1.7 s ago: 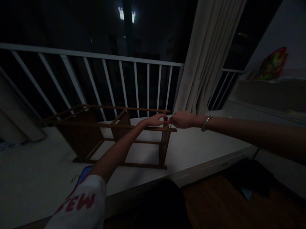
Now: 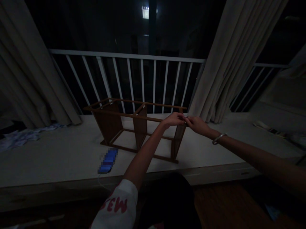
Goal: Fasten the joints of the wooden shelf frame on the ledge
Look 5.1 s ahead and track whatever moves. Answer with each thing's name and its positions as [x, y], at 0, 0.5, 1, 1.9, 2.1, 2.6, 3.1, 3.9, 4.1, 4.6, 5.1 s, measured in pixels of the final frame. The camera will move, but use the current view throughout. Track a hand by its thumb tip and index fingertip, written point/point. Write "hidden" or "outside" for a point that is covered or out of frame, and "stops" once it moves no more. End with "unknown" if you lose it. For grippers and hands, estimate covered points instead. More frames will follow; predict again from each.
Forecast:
wooden shelf frame: [140, 128] [140, 128] [140, 128] [140, 128] [140, 128] [140, 128] [140, 128] [140, 128] [140, 128] [141, 130] [149, 125]
small metal hex key: [185, 118] [187, 119] [190, 114] [188, 117] [188, 117] [191, 102] [196, 117] [193, 121] [179, 120] [155, 118] [166, 112]
left hand: [186, 124]/[187, 123] [187, 125]/[189, 124] [192, 124]/[190, 124] [189, 125]/[189, 124] [190, 125]/[189, 124] [190, 125]/[189, 124] [189, 124]/[189, 123] [178, 133]/[183, 128] [158, 132]/[161, 128] [135, 118]/[136, 113] [150, 113]/[150, 111]
right hand: [184, 119]/[186, 124] [186, 120]/[188, 122] [191, 117]/[192, 116] [193, 117]/[190, 119] [192, 117]/[190, 118] [194, 99]/[194, 100] [201, 114]/[198, 114] [196, 118]/[193, 117] [180, 117]/[180, 116] [157, 114]/[159, 115] [169, 109]/[171, 112]

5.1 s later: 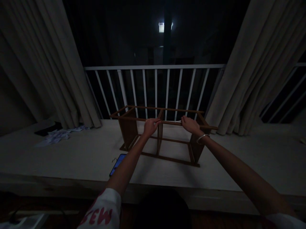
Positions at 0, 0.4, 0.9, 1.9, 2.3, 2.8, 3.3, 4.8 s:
wooden shelf frame: [160, 134] [168, 132] stops
small metal hex key: [178, 122] [190, 119] [170, 116] stops
left hand: [161, 122]/[161, 120] [172, 122]/[170, 120] [169, 121]/[169, 120] stops
right hand: [182, 118]/[183, 121] [191, 116]/[192, 121] [171, 109]/[172, 115] [171, 111]/[173, 116] [170, 112]/[172, 117] [170, 112]/[171, 117] [170, 114]/[172, 118] [169, 117]/[171, 116]

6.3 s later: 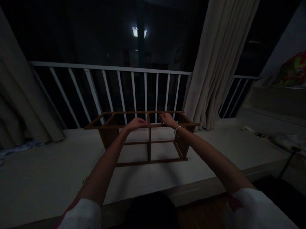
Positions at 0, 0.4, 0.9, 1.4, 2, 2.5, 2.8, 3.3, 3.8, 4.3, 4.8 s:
small metal hex key: [159, 122] [159, 124] [159, 124] [159, 124] [160, 122] [157, 122] [158, 120] [161, 120] [142, 111] [99, 121] [97, 122]
left hand: [148, 125]/[147, 126] [147, 126]/[147, 126] [148, 126]/[148, 126] [142, 124]/[144, 125] [121, 130]/[122, 127] [131, 120]/[132, 121] [156, 121]/[157, 120] [161, 121]/[162, 120] [142, 111]/[142, 111] [99, 118]/[99, 118] [96, 121]/[97, 121]
right hand: [160, 114]/[160, 119] [160, 120]/[161, 125] [160, 122]/[162, 127] [162, 124]/[164, 129] [160, 124]/[162, 130] [158, 122]/[158, 126] [159, 119]/[159, 124] [160, 118]/[161, 125] [159, 121]/[163, 129] [157, 123]/[162, 130] [157, 124]/[162, 131]

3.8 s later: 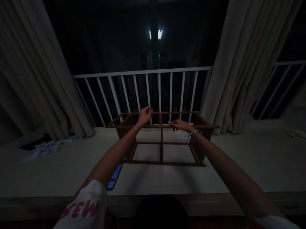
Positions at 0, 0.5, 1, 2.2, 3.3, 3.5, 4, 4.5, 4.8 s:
small metal hex key: [152, 111] [115, 121] [114, 121] [114, 122] [116, 123] stops
left hand: [153, 111]/[153, 112] [115, 118]/[115, 118] [113, 121]/[114, 121] [114, 122]/[116, 122] [112, 120]/[117, 121] [112, 120]/[117, 122] [114, 121]/[116, 124] [116, 120]/[117, 123] [117, 118]/[117, 122]

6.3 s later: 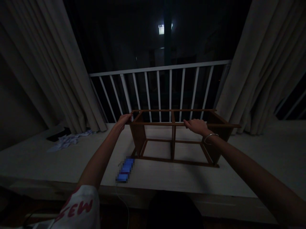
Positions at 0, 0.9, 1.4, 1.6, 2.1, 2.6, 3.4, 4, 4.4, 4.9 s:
small metal hex key: [132, 118] [133, 118] hidden hidden hidden hidden [126, 114] [162, 112] [170, 118] [168, 116]
left hand: [132, 115]/[131, 119] [134, 115]/[129, 118] [132, 120]/[130, 119] [132, 119]/[130, 119] [131, 117]/[129, 118] [132, 117]/[129, 117] [123, 109]/[127, 111] [162, 112]/[162, 116] [171, 115]/[171, 119] [168, 117]/[169, 118]
right hand: [184, 122]/[189, 128] [185, 122]/[191, 127] [185, 122]/[190, 127] [185, 122]/[190, 127] [185, 122]/[190, 127] [186, 122]/[190, 127] [186, 121]/[190, 126] [185, 121]/[190, 126] [184, 120]/[187, 126] [180, 117]/[181, 120]

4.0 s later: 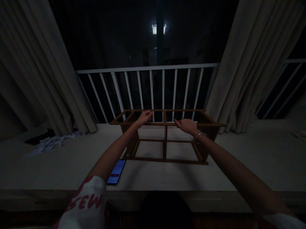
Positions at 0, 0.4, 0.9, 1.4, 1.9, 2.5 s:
small metal hex key: [153, 113] [161, 118] [159, 116] [163, 114] stops
left hand: [153, 112]/[153, 116] [161, 115]/[162, 119] [159, 117]/[160, 119] [163, 113]/[164, 116] [165, 115]/[165, 119] [166, 116]/[164, 120]
right hand: [175, 121]/[180, 126] [174, 121]/[178, 126] [171, 117]/[172, 120] [166, 116]/[165, 113] [166, 116]/[164, 118] [167, 116]/[165, 116]

